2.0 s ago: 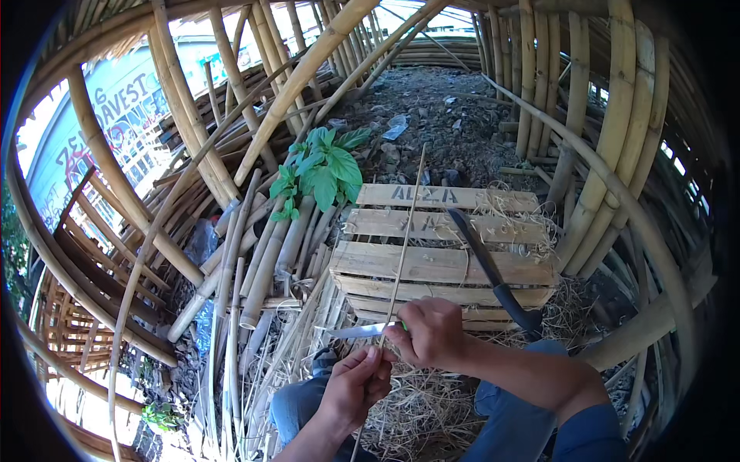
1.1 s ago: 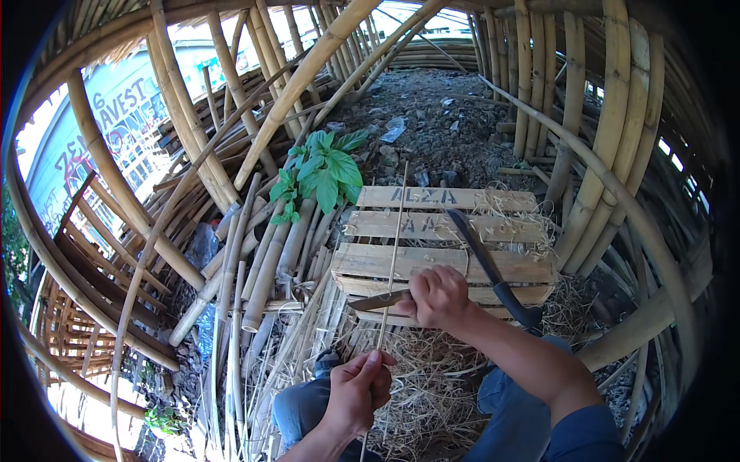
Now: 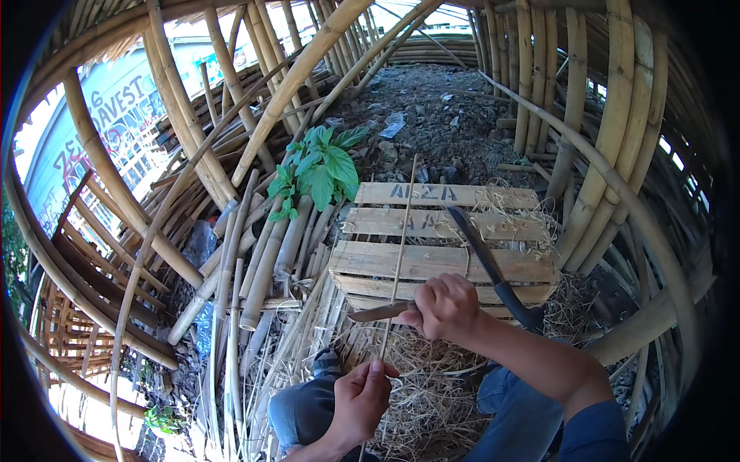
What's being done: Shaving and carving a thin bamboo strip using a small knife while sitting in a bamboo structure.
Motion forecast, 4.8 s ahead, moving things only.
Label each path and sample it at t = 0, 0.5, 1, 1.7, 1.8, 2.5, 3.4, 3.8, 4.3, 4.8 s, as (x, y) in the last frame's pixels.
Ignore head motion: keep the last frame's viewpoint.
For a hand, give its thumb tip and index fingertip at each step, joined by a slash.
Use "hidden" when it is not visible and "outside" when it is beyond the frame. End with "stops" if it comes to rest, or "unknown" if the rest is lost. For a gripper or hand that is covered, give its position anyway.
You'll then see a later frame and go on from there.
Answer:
thin bamboo strip: (393, 303) (415, 307) (407, 302) (418, 314) (419, 315) (406, 303) (390, 311) (391, 310) (409, 317) (402, 314)
small knife with green handle: (397, 310) (449, 220) (397, 313) (456, 223) (457, 224) (393, 345) (397, 317) (400, 311) (474, 210) (389, 351)
left hand: (379, 362)/(396, 375) (387, 378)/(402, 390) (385, 367)/(400, 378) (386, 386)/(394, 394) (385, 385)/(392, 393) (384, 370)/(393, 389) (379, 368)/(376, 380) (378, 368)/(375, 379) (380, 390)/(378, 396) (378, 373)/(393, 385)
right hand: (402, 310)/(433, 303) (452, 224)/(468, 234) (407, 310)/(431, 309) (465, 227)/(479, 237) (466, 227)/(480, 237) (392, 356)/(425, 343) (391, 328)/(427, 313) (397, 315)/(432, 304) (478, 218)/(494, 241) (393, 354)/(420, 348)

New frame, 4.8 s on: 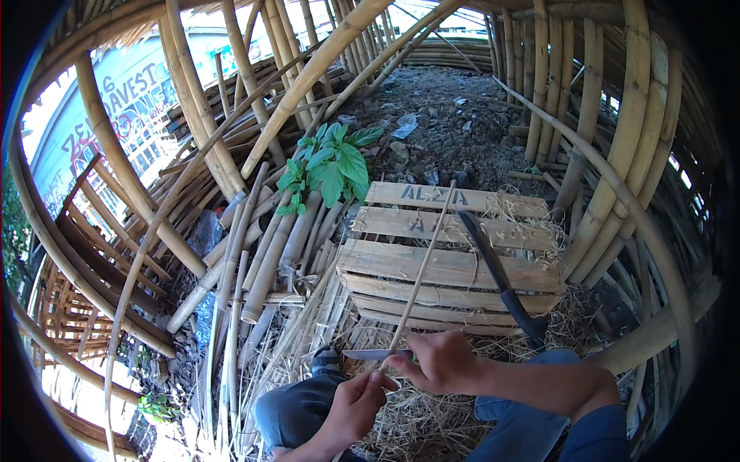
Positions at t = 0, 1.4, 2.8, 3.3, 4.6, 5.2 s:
small knife with green handle: (391, 355) (383, 367) (406, 337) (411, 328) (469, 249) (409, 320)
left hand: (378, 376)/(392, 388) (376, 382)/(384, 395) (390, 388)/(390, 391) (381, 395)/(379, 388) (371, 393)/(371, 397) (375, 393)/(372, 392)
right hand: (395, 357)/(421, 353) (386, 371)/(421, 357) (411, 339)/(435, 337) (412, 333)/(441, 322) (466, 256)/(475, 281) (410, 329)/(435, 324)

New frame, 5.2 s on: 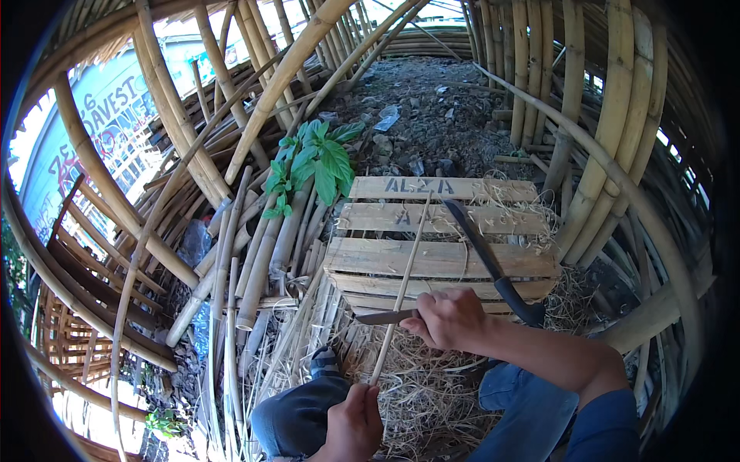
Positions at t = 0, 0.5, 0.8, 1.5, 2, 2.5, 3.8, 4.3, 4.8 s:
thin bamboo strip: (394, 315) (390, 320) (321, 308) (342, 303) (345, 304) (347, 305) (210, 257) (301, 317) (338, 316)
small knife with green handle: (401, 316) (499, 214) (445, 249) (457, 241) hidden hidden (365, 311) (403, 307) (437, 238)
left hand: (372, 393)/(370, 392) (365, 399)/(365, 399) (322, 366)/(333, 373) (344, 331)/(356, 345) (348, 335)/(361, 346) (350, 332)/(362, 343) (200, 250)/(200, 237) (268, 326)/(266, 312) (316, 366)/(336, 360)
right hand: (404, 326)/(429, 319) (494, 211)/(505, 235) (441, 258)/(467, 254) (464, 252)/(470, 249) (462, 248)/(463, 249) (453, 256)/(455, 257) (356, 344)/(369, 331) (410, 303)/(406, 296) (432, 227)/(437, 257)

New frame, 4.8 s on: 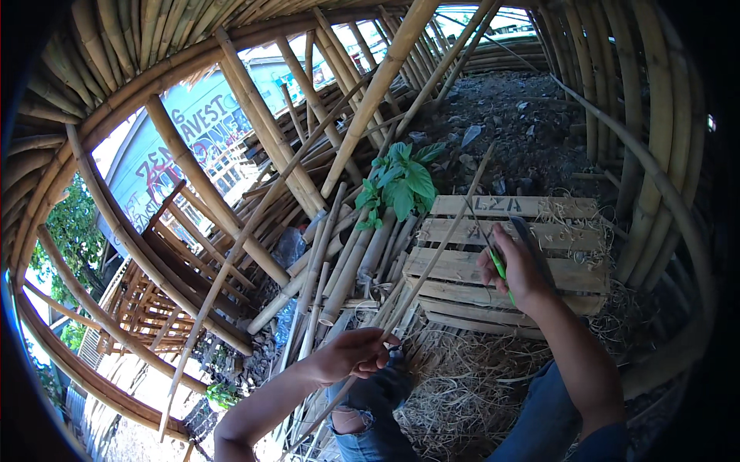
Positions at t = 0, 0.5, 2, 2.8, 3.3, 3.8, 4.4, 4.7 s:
thin bamboo strip: (405, 306) (425, 300) (447, 298) (472, 322) (446, 311) (449, 302) (462, 317) (468, 327)
small knife with green handle: (489, 247) (436, 313) (471, 285) (568, 209) (423, 367) (437, 348) (491, 272) (518, 229)
left hand: (378, 344)/(396, 343) (418, 329)/(432, 331) (420, 379)/(425, 374) (417, 410)/(423, 413) (417, 373)/(428, 382) (422, 377)/(429, 387) (422, 396)/(423, 405) (419, 410)/(417, 416)
right hand: (485, 238)/(489, 264) (439, 309)/(449, 332) (475, 291)/(494, 294) (567, 208)/(573, 231) (425, 371)/(455, 369) (442, 346)/(471, 343) (489, 276)/(509, 281) (525, 236)/(540, 252)

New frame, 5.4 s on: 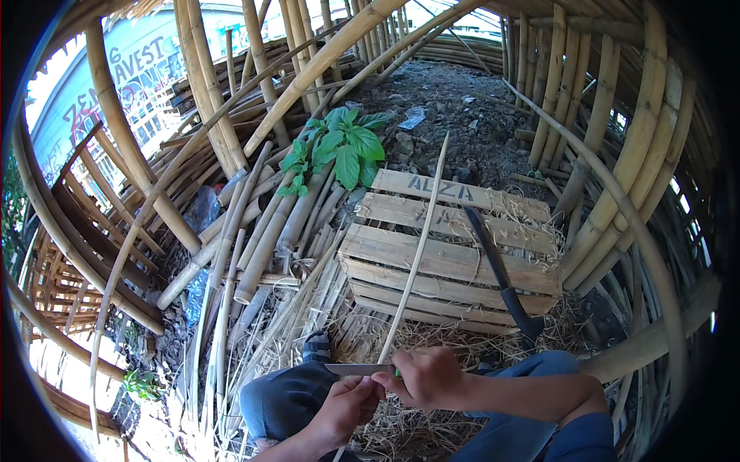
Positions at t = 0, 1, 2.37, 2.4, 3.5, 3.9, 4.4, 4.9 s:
thin bamboo strip: (401, 307) (401, 311) (451, 333) (457, 336) (421, 283) stops
small knife with green handle: (376, 370) (413, 303) (537, 225) (535, 228) (397, 355) (406, 345) (413, 334) (442, 302)
left hand: (369, 375)/(380, 392) (366, 390)/(366, 407) (359, 414)/(363, 433) (357, 420)/(363, 437) (395, 361)/(403, 373) (391, 365)/(401, 377) (389, 367)/(399, 379) (386, 377)/(389, 393)
right hand: (380, 376)/(410, 371) (425, 303)/(446, 303) (512, 234)/(519, 244) (542, 225)/(543, 240) (403, 361)/(430, 356) (408, 352)/(439, 345) (420, 336)/(452, 326) (441, 308)/(469, 303)

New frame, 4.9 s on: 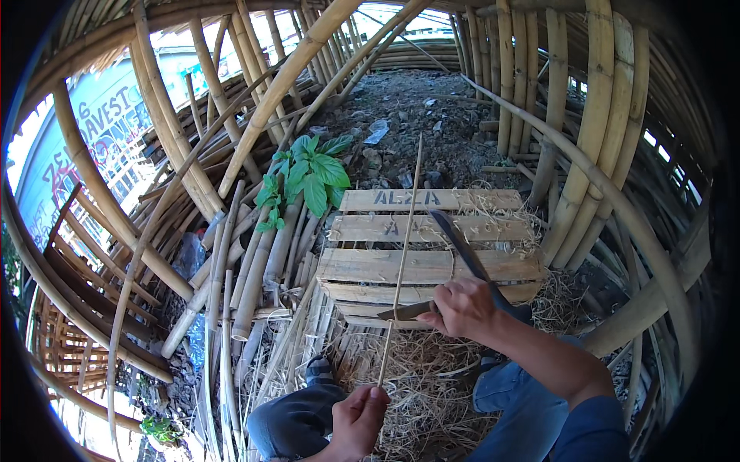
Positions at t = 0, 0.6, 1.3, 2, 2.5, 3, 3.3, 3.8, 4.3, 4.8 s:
thin bamboo strip: (397, 298) (385, 291) (405, 296) (413, 312) (417, 325) (408, 327) (370, 319) (386, 305) (398, 320) (406, 322)
small knife with green handle: (419, 310) (408, 321) (408, 319) (455, 244) (436, 271) (471, 222) (518, 209) (371, 370) (409, 299) (442, 245)
left hand: (376, 389)/(382, 403) (371, 391)/(383, 405) (379, 400)/(385, 412) (374, 407)/(379, 421) (374, 411)/(377, 425) (364, 422)/(366, 436) (344, 413)/(354, 428) (362, 399)/(371, 416) (371, 420)/(374, 425) (369, 422)/(374, 429)
right hand: (418, 315)/(446, 305) (410, 330)/(435, 330) (415, 324)/(447, 309) (458, 249)/(478, 243) (441, 277)/(461, 271) (486, 223)/(501, 233) (517, 213)/(521, 234) (382, 376)/(407, 368) (415, 302)/(436, 301) (448, 249)/(465, 244)

